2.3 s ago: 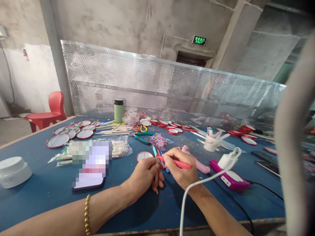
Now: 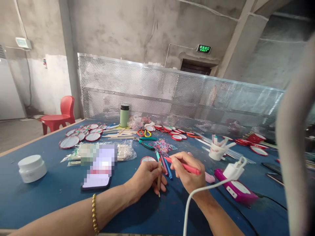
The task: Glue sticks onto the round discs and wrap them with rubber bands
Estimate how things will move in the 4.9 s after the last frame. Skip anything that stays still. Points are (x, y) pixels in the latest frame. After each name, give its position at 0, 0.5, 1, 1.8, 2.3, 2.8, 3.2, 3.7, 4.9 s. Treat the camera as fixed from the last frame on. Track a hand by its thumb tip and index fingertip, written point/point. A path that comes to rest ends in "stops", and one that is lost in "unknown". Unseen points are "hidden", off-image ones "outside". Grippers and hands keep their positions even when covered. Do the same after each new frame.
pink pen-shaped tool: (184, 166) (186, 158) (183, 144) (186, 153) (184, 157) stops
thin wooden stick: (159, 178) (162, 176) (158, 156) (160, 155) (164, 161) stops
left hand: (167, 167)/(166, 172) (171, 170)/(167, 173) (165, 150)/(163, 156) (167, 151)/(165, 151) (172, 156)/(170, 154) (172, 155)/(169, 155) (172, 156)/(169, 156) stops
right hand: (174, 156)/(171, 162) (174, 153)/(171, 148) (172, 140)/(172, 149) (176, 145)/(174, 148) (173, 149)/(172, 155) (172, 150)/(171, 155) (172, 149)/(169, 153) (172, 149)/(170, 153) (173, 149)/(172, 155)

